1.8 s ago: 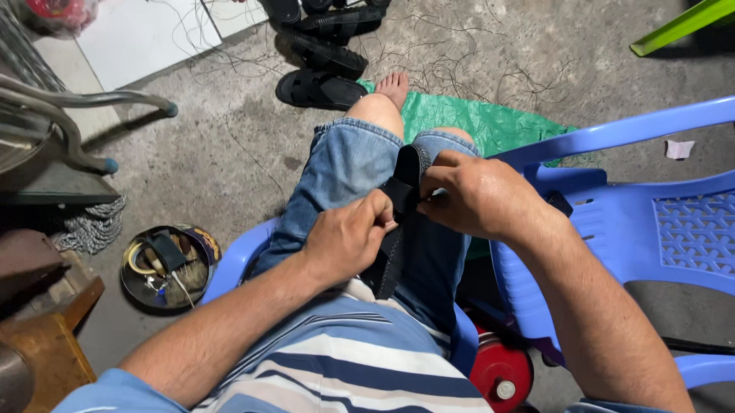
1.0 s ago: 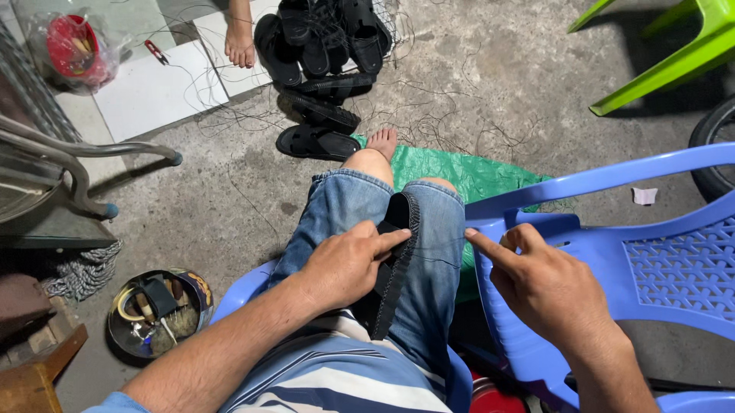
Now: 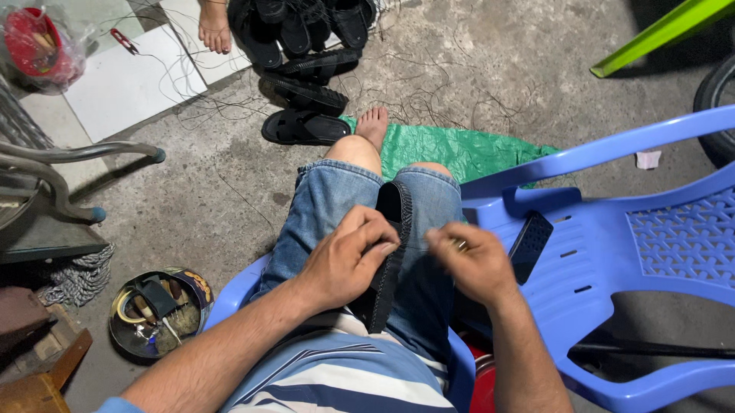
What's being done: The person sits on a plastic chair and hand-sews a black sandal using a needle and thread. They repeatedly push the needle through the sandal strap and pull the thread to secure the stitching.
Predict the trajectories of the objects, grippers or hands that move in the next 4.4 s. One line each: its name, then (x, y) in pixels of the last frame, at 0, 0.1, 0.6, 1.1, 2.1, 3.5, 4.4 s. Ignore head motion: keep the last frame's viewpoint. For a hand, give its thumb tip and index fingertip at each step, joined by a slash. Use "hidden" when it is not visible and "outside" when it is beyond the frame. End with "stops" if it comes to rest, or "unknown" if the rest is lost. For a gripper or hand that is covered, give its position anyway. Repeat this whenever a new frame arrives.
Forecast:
sewing awl with pale handle: (458, 243) (437, 237) (666, 263) (446, 256) (439, 254) (440, 267) (504, 257)
thin black thread: (413, 244) (429, 243) (493, 237) (414, 248) hidden hidden hidden
left hand: (390, 246)/(399, 243) (386, 259)/(394, 257) (373, 273)/(383, 265) (343, 273)/(342, 270) (352, 283)/(359, 274) (404, 233)/(382, 220) (219, 161)/(215, 116)
right hand: (422, 246)/(427, 256) (418, 246)/(423, 244) (699, 221)/(694, 223) (425, 248)/(423, 245) (415, 247)/(411, 241) (420, 254)/(414, 250) (472, 248)/(479, 237)

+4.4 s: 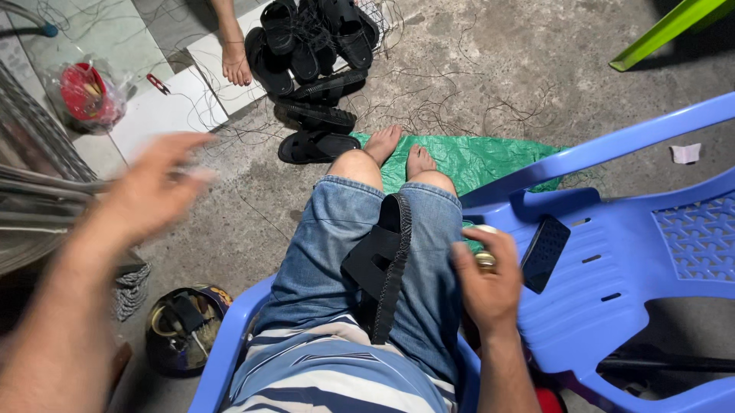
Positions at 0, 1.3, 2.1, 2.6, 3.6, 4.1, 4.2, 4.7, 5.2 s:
sewing awl with pale handle: (485, 258) (432, 246) (428, 244) (436, 251) (426, 248) (425, 251) (426, 252) (428, 240) (427, 245)
left hand: (208, 184)/(206, 145) (377, 270)/(390, 221) (386, 263)/(394, 224) (398, 265)/(404, 225) (378, 249)/(387, 226) (400, 236)/(410, 232) (397, 248)/(407, 241) (398, 255)/(404, 248) (388, 236)/(383, 214)
right hand: (453, 250)/(458, 239) (418, 267)/(417, 241) (427, 268)/(411, 250) (436, 275)/(415, 253) (406, 264)/(411, 247) (408, 268)/(412, 248) (409, 270)/(413, 248) (411, 259)/(413, 246) (408, 260)/(413, 244)

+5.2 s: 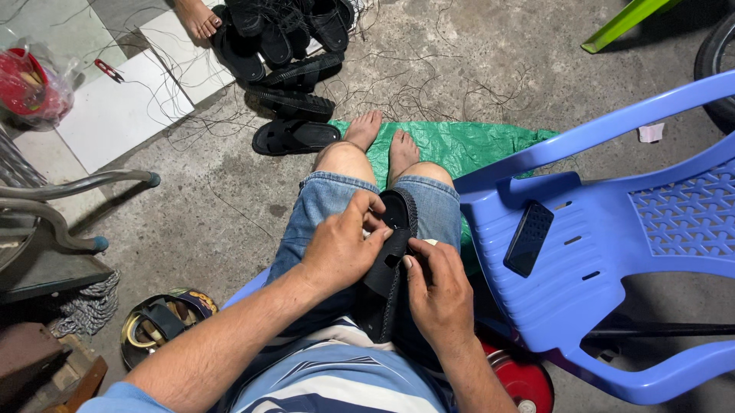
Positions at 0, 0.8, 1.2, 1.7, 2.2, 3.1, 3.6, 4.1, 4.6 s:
black sandal: (387, 265) (386, 266) (384, 269) (387, 270) (397, 277) (387, 286) (376, 270) (381, 248) (311, 305)
sewing awl with pale handle: (427, 242) (426, 242) (435, 253) (469, 245) (459, 252) (480, 227) (438, 258) (438, 264) (442, 238)
thin black thread: hidden hidden hidden (428, 252) (414, 245) hidden hidden hidden hidden
left hand: (385, 233)/(379, 210) (385, 242)/(391, 221) (373, 248)/(412, 220) (414, 273)/(418, 234) (393, 246)/(400, 236) (354, 245)/(362, 220) (334, 111)/(359, 125) (368, 202)/(394, 199) (315, 93)/(327, 122)
right hand: (409, 258)/(413, 241) (409, 260)/(410, 240) (428, 283)/(414, 245) (474, 280)/(446, 233) (420, 246)/(418, 246) (458, 258)/(458, 231) (412, 250)/(410, 245) (409, 248)/(404, 241) (407, 228)/(409, 207)

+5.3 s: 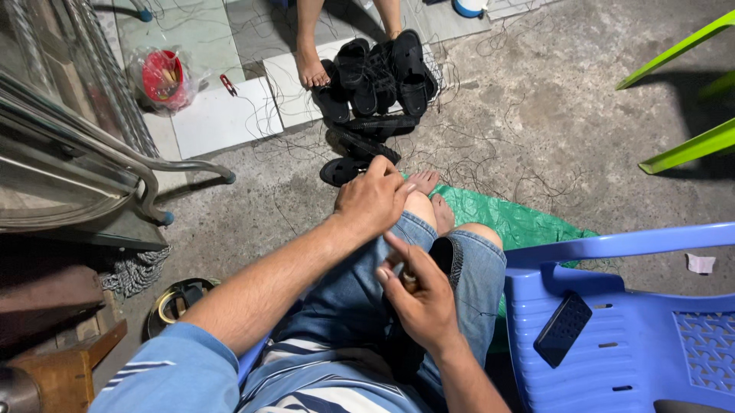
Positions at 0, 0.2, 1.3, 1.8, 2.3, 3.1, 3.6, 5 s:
black sandal: (436, 281) (436, 281) (476, 285) (479, 273) (470, 266) (460, 249) (490, 253) (478, 281)
sewing awl with pale handle: (408, 275) (459, 296) (488, 292) (489, 290) (484, 293) (476, 284) (476, 293) (478, 293)
left hand: (413, 186)/(398, 189) (379, 179)/(368, 190) (445, 299)/(455, 260) (444, 300)/(452, 260) (450, 304)/(459, 261) (444, 297)/(454, 257) (459, 275)/(462, 279) (417, 265)/(414, 265)
right hand: (385, 272)/(392, 234) (435, 283)/(440, 258) (482, 319)/(468, 289) (484, 310)/(466, 290) (481, 321)/(464, 294) (460, 294)/(464, 282) (459, 303)/(465, 286) (460, 308)/(464, 288)

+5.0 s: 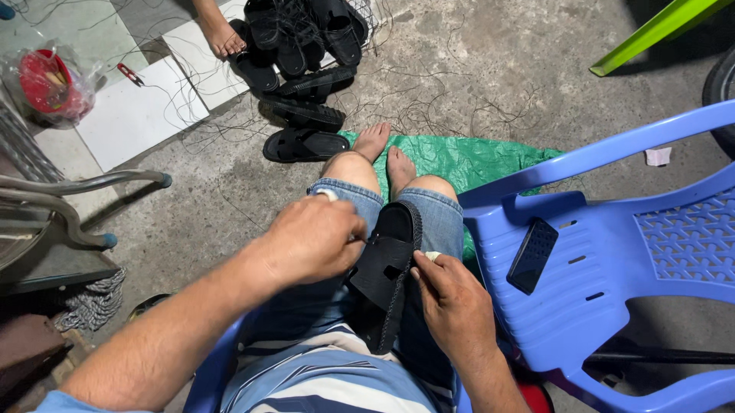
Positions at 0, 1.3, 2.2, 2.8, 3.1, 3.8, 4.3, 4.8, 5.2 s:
sewing awl with pale handle: (430, 256) (429, 258) (488, 266) (462, 283) (433, 285) (446, 274) (449, 274) (457, 276) (440, 253)
thin black thread: hidden hidden (435, 260) (423, 274) hidden hidden hidden hidden hidden
left hand: (358, 244)/(357, 245) (395, 257)/(397, 242) (374, 256)/(415, 234) (405, 276)/(411, 267) (399, 283)/(406, 276) (350, 257)/(356, 257) (376, 258)/(387, 221) (354, 217)/(372, 212) (350, 233)/(354, 209)
right hand: (415, 276)/(415, 254) (414, 274)/(417, 254) (484, 297)/(464, 254) (436, 270)/(433, 278) (414, 286)/(428, 286) (426, 269)/(422, 264) (422, 260)/(418, 256) (431, 271)/(426, 265) (446, 282)/(420, 256)

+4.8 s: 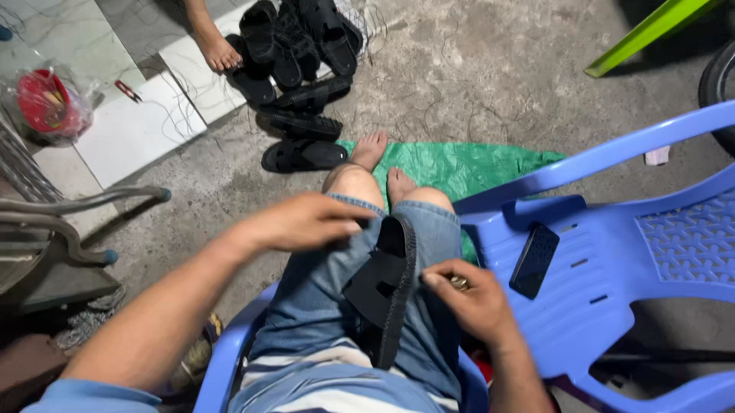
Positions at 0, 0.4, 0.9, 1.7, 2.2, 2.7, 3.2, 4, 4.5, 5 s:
black sandal: (382, 290) (382, 290) (383, 283) (390, 286) (390, 287) (386, 286) (394, 287) (396, 289) (392, 286) (399, 289)
sewing awl with pale handle: (458, 282) (441, 260) (434, 257) (442, 259) (433, 254) (432, 265) (435, 264) (436, 264) (493, 267) (454, 280)
thin black thread: hidden hidden hidden hidden hidden (384, 250) hidden hidden (438, 265) (422, 260)
left hand: (352, 227)/(370, 220) (349, 243)/(352, 218) (388, 282)/(393, 238) (399, 282)/(408, 235) (412, 282)/(413, 236) (366, 259)/(370, 250) (403, 261)/(416, 255) (396, 267)/(397, 251) (383, 264)/(421, 244) (415, 266)/(419, 259)
right hand: (432, 278)/(427, 271) (447, 290)/(421, 264) (433, 285)/(408, 261) (434, 284)/(416, 260) (427, 279)/(415, 267) (418, 282)/(418, 261) (416, 281)/(418, 262) (421, 286)/(418, 261) (488, 302)/(464, 258) (431, 277)/(426, 260)

